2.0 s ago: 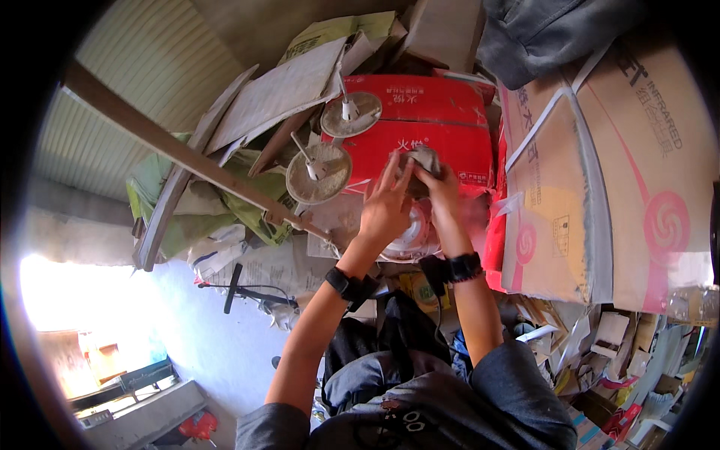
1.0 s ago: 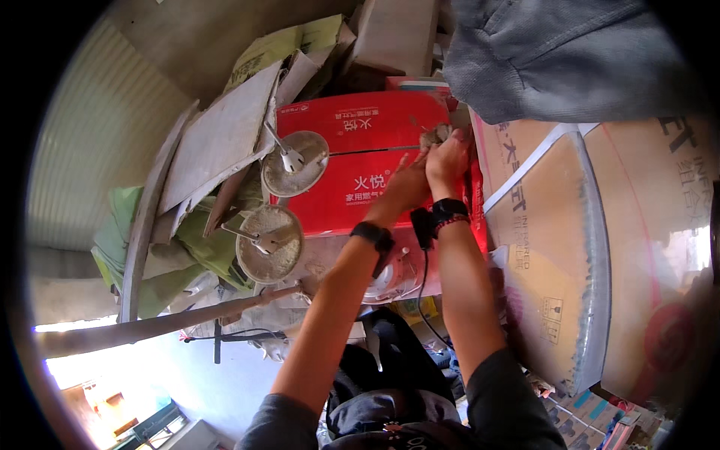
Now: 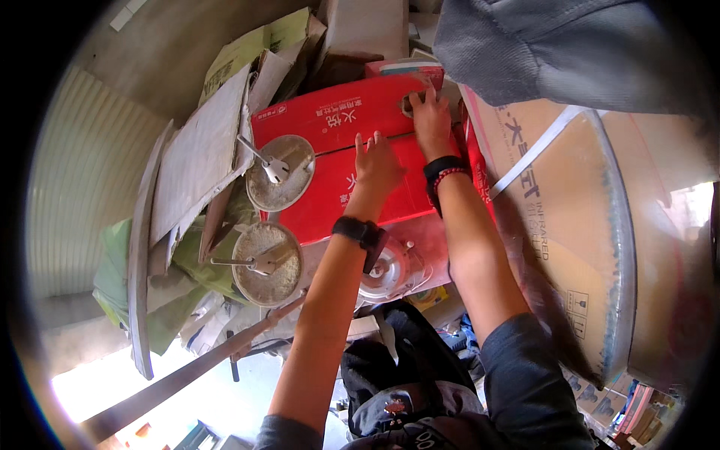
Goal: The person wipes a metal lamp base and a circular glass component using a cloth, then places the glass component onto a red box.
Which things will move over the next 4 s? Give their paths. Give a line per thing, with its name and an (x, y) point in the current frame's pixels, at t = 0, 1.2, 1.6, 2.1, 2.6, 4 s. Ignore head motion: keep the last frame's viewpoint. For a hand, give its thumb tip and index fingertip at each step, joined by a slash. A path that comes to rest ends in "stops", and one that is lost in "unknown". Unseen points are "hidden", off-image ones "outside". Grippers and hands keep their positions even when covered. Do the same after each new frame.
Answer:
gray-brown cloth rag: (412, 103) (397, 100) (392, 92) (333, 65) (319, 96) (340, 162)
left hand: (401, 168)/(382, 136) (392, 178)/(381, 139) (398, 183)/(382, 139) (396, 181)/(380, 146) (344, 243)/(329, 225) (332, 234)/(326, 224)
right hand: (418, 103)/(416, 99) (407, 103)/(408, 82) (408, 98)/(408, 83) (328, 66)/(342, 62) (313, 97)/(324, 94) (345, 160)/(348, 155)

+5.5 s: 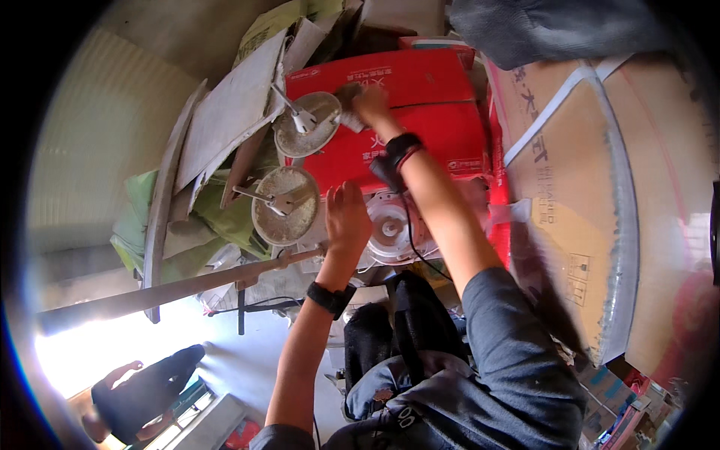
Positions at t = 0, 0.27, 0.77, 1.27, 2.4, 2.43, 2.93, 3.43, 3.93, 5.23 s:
gray-brown cloth rag: (350, 105) (328, 163) (455, 138) (415, 270) (284, 355) (285, 356) (304, 364) (301, 348) (313, 350) (286, 362)
left hand: (361, 205)/(355, 184) (357, 209)/(354, 186) (373, 276)/(375, 258) (314, 332)/(316, 322) (275, 363)/(273, 351) (276, 362)/(272, 352) (275, 379)/(270, 376) (301, 368)/(288, 356) (310, 369)/(300, 352) (287, 368)/(281, 358)
right hand: (360, 95)/(363, 95) (342, 150)/(342, 149) (460, 139)/(465, 140) (428, 267)/(428, 258) (297, 359)/(294, 341) (299, 359)/(295, 340) (326, 352)/(318, 339) (315, 346)/(320, 340) (324, 351)/(326, 338) (417, 399)/(418, 393)

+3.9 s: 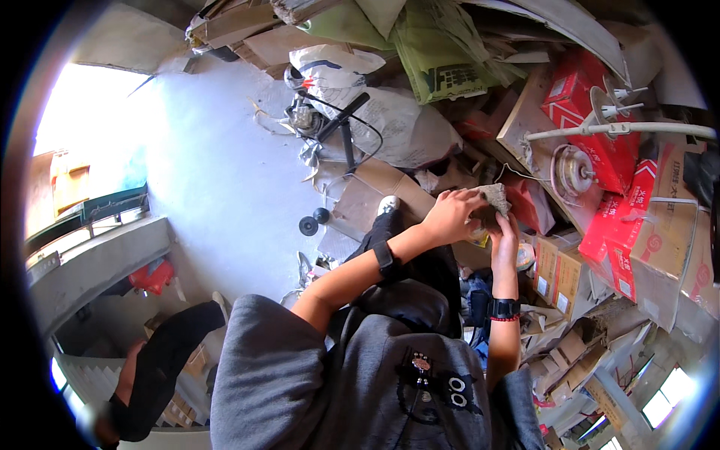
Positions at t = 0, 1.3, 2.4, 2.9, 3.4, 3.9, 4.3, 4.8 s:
gray-brown cloth rag: (491, 206) (382, 205) (542, 259) (579, 323) (607, 306) (598, 297) (604, 295) (625, 298)
left hand: (475, 223)/(485, 199) (383, 211)/(376, 196) (536, 265)/(547, 246) (575, 325)/(582, 313) (602, 308)/(605, 299) (593, 295)/(594, 284) (588, 273)/(592, 261) (606, 234)/(616, 226)
right hand: (500, 215)/(500, 204) (469, 320)/(468, 315) (515, 357)/(516, 351) (576, 329)/(580, 322) (602, 319)/(609, 308) (596, 307)/(600, 293) (605, 299)/(609, 292) (626, 290)/(629, 300)

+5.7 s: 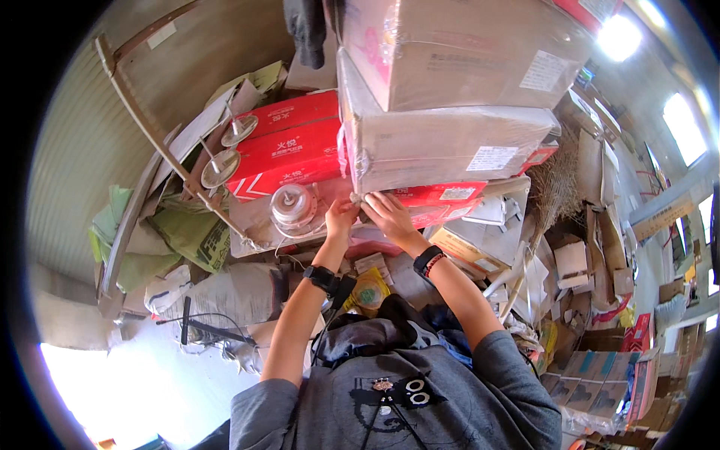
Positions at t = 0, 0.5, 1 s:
gray-brown cloth rag: (360, 200) (393, 249) (358, 217)
left hand: (357, 205)/(355, 201) (390, 247)/(390, 244) (357, 217)/(362, 212)
right hand: (376, 216)/(368, 204) (409, 255)/(398, 248) (367, 223)/(362, 216)

